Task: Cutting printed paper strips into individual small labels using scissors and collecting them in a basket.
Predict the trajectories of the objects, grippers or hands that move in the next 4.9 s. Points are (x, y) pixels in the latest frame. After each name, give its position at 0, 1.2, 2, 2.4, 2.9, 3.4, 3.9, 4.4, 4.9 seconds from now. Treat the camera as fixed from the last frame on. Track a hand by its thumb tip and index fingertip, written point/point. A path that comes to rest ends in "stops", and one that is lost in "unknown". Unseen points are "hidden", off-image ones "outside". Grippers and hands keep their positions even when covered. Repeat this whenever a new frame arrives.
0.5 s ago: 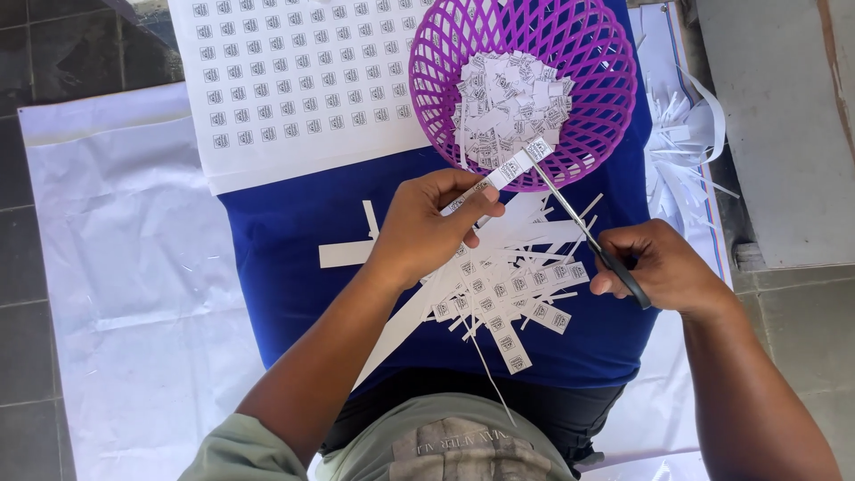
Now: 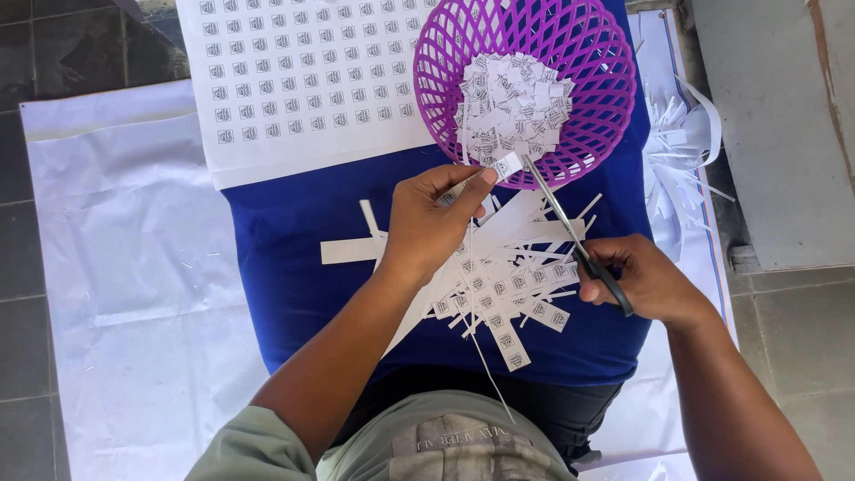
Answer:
black-handled scissors: (580, 249) (530, 279) (538, 276) (527, 282) (539, 273) (544, 271) (541, 256) (532, 271) (530, 271)
printed paper label strip: (484, 178) (467, 225) (472, 225) (457, 209) (479, 212) (484, 211) (475, 198) (462, 199) (473, 218)
left hand: (490, 175)/(488, 177) (484, 218)/(484, 223) (468, 227)/(473, 230) (457, 211)/(464, 212) (486, 210)/(494, 207) (488, 211)/(497, 207) (485, 198)/(496, 193) (479, 194)/(490, 191) (489, 219)/(496, 216)
right hand: (573, 298)/(594, 295) (537, 346)/(534, 322) (545, 343)/(540, 325) (535, 353)/(523, 324) (543, 345)/(538, 317) (548, 341)/(540, 314) (535, 310)/(545, 303) (528, 330)/(530, 307) (524, 336)/(527, 311)

